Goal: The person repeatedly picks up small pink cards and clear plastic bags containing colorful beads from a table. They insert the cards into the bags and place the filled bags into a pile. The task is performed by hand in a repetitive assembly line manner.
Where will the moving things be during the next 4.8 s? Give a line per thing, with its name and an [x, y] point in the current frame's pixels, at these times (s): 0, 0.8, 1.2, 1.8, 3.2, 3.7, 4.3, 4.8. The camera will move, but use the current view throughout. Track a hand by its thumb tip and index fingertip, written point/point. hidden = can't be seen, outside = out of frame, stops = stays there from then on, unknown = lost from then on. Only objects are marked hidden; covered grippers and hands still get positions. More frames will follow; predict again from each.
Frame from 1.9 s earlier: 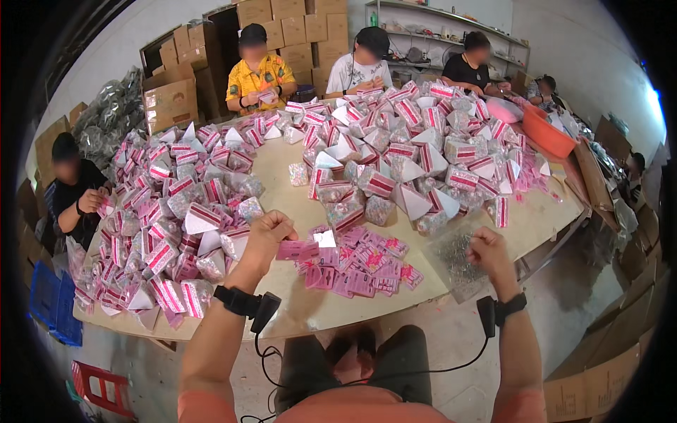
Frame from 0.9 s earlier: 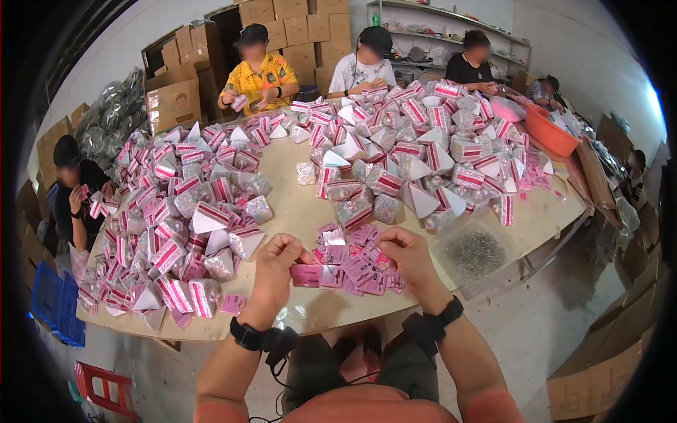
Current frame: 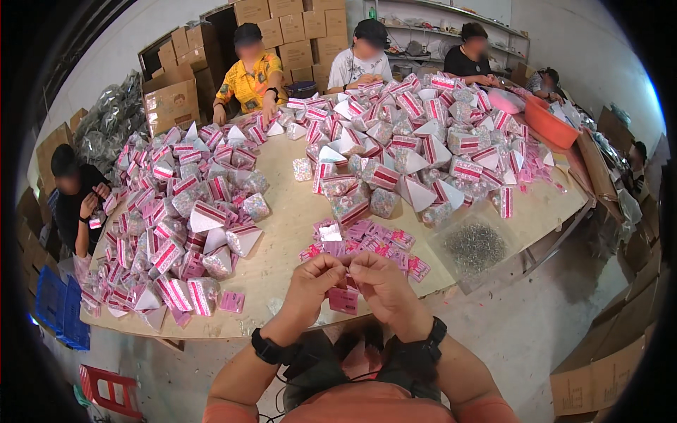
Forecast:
pink card tag: [343, 299] [336, 310] [345, 308] [343, 290] hidden [385, 318] [396, 319] [395, 319]
bagged cake-slice toy with colorful beads: [350, 206] [350, 206] [350, 206] [350, 206] [350, 206] [350, 206] [352, 204] [304, 222]
left hand: [341, 268]/[342, 271] [334, 271]/[337, 275] [342, 278]/[342, 279] [328, 273]/[322, 278] [332, 280]/[328, 292] [338, 231]/[333, 224] [339, 215]/[331, 193] [275, 213]/[300, 207]
right hand: [353, 266]/[349, 266] [364, 260]/[362, 260] [353, 265]/[350, 263] [348, 272]/[341, 266] [338, 296]/[339, 286] [373, 286]/[369, 285] [389, 286]/[385, 286] [386, 285]/[384, 286]

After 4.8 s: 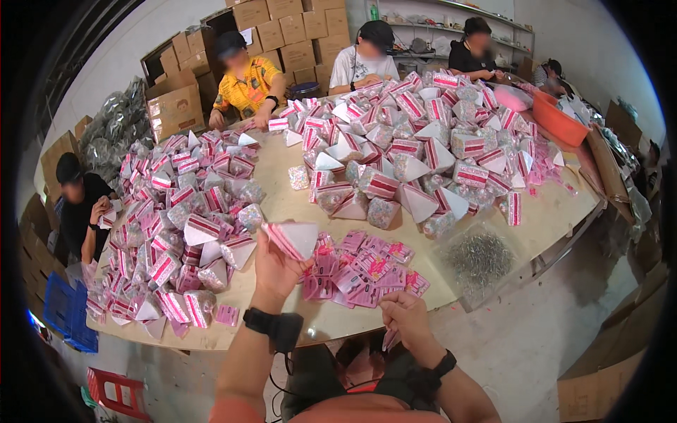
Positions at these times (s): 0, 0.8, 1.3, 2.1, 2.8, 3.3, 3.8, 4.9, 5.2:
pink card tag: [390, 338] [326, 364] [314, 348] hidden hidden hidden hidden hidden hidden
bagged cake-slice toy with colorful beads: [293, 239] [283, 296] [252, 311] [241, 302] [241, 303] [244, 303] [247, 301] [256, 298] [257, 298]
left hand: [265, 229]/[291, 221] [269, 299]/[293, 281] [254, 331]/[274, 289] [250, 319]/[256, 287] [254, 324]/[254, 290] [259, 324]/[254, 290] [267, 326]/[254, 292] [279, 318]/[259, 293] [283, 318]/[258, 293]
right hand: [381, 303]/[380, 303] [309, 331]/[302, 329] [302, 313]/[293, 307] [288, 327]/[281, 315] [290, 328]/[282, 323] [290, 328]/[283, 321] [293, 328]/[289, 321] [301, 322]/[297, 319] [303, 319]/[301, 317]

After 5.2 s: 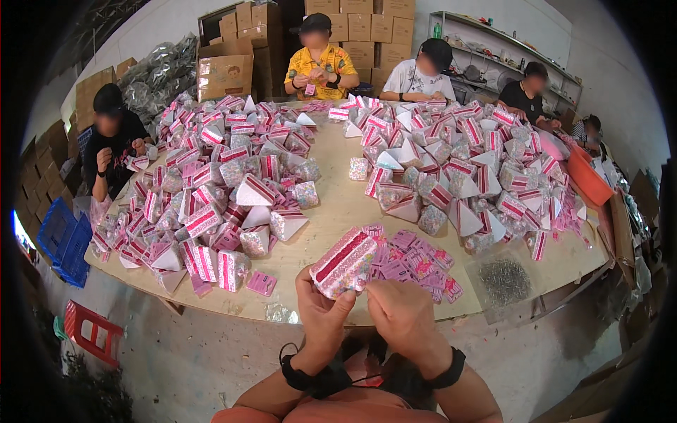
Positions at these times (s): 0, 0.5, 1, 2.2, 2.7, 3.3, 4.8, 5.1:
pink card tag: hidden hidden hidden [364, 274] [364, 274] [364, 274] [371, 288] [369, 296]
left hand: [353, 292]/[324, 264] [357, 295]/[325, 265] [342, 279]/[325, 259] [329, 305]/[325, 284] [326, 303]/[325, 285] [347, 292]/[339, 274] [368, 291]/[372, 295] [371, 299]/[372, 295]
right hand: [372, 295]/[372, 293] [368, 289]/[372, 286] [364, 284]/[365, 287] [505, 280]/[504, 276] [515, 264]/[514, 269] [519, 267]/[520, 266] [393, 283]/[393, 285] [393, 284]/[393, 284]

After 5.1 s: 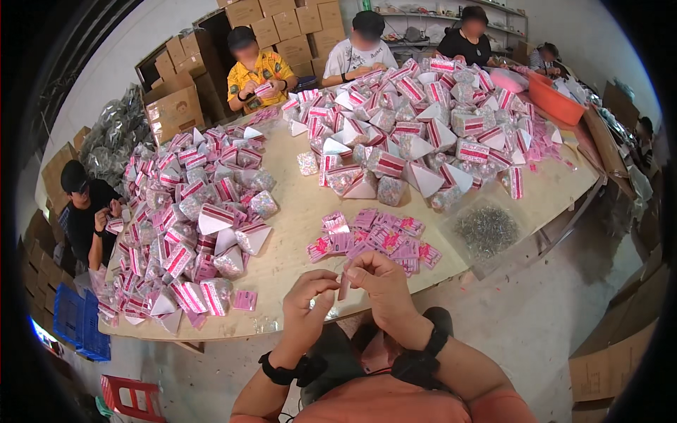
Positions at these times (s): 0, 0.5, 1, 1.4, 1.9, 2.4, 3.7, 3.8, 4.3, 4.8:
pink card tag: [344, 284] [340, 300] [363, 333] [360, 333] hidden hidden [395, 329] [398, 328] [378, 318] hidden
bagged cake-slice toy with colorful beads: [345, 178] [345, 178] [345, 178] [345, 178] [345, 178] [345, 178] [313, 173] [311, 198] [303, 257] [287, 264]
left hand: [332, 290]/[334, 285] [323, 278]/[319, 286] [333, 299]/[347, 267] [331, 291]/[325, 290] [335, 282]/[333, 291] [335, 274]/[337, 284] [330, 194]/[305, 174] [330, 212]/[301, 191] [317, 276]/[300, 246] [305, 285]/[279, 254]
right hand: [350, 269]/[350, 269] [348, 276]/[342, 270] [341, 292]/[338, 300] [344, 291]/[342, 296] [340, 294]/[343, 284] [351, 288]/[352, 286] [373, 292]/[367, 290] [373, 291]/[367, 288] [325, 282]/[318, 273] [313, 282]/[307, 270]

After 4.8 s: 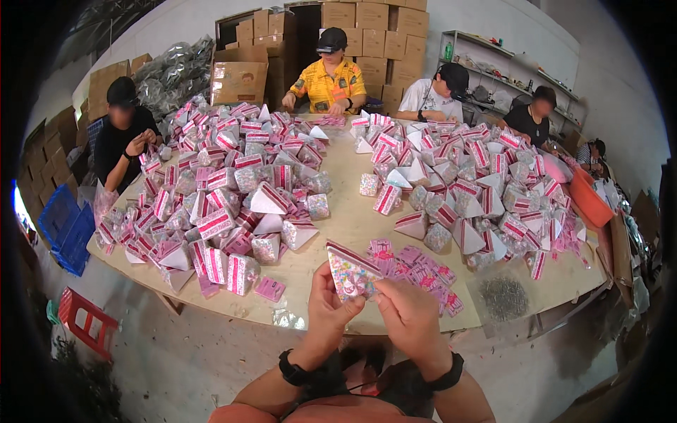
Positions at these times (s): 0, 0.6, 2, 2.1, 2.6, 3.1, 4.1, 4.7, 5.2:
bagged cake-slice toy with colorful beads: [352, 273] [357, 275] [359, 278] [359, 279] [360, 278] [356, 277] [359, 274] [365, 276] [366, 277]
right hand: [378, 297]/[378, 285] [386, 300]/[385, 291] [386, 307]/[384, 300] [386, 307]/[384, 299] [388, 306]/[386, 300] [384, 302]/[385, 298] [383, 294]/[385, 293] stops

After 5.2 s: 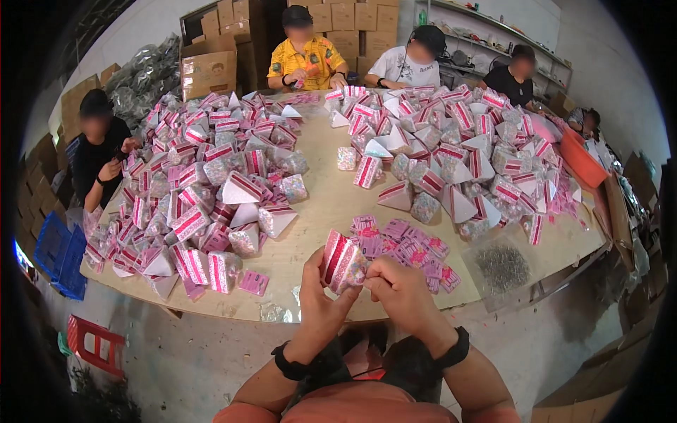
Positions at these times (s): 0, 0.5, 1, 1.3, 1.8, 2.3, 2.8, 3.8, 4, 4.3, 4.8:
pink card tag: hidden [395, 327] [394, 325] [394, 323] [393, 321] [397, 314] [394, 303] hidden hidden hidden hidden
left hand: [356, 286]/[328, 250] [358, 284]/[325, 252] [359, 286]/[325, 251] [362, 288]/[332, 252] [364, 290]/[335, 255] [366, 289]/[335, 252] [357, 280]/[330, 249] [280, 276]/[276, 266] [286, 280]/[279, 270] [296, 277]/[291, 267] [297, 280]/[294, 270]
right hand: [369, 280]/[372, 280] [379, 281]/[373, 284] [376, 283]/[376, 282] [378, 290]/[379, 283] [378, 282]/[378, 282] [376, 276]/[378, 284] [379, 277]/[379, 283] [525, 276]/[526, 273] [517, 280]/[519, 276] [521, 273]/[522, 272] [533, 257]/[536, 259]

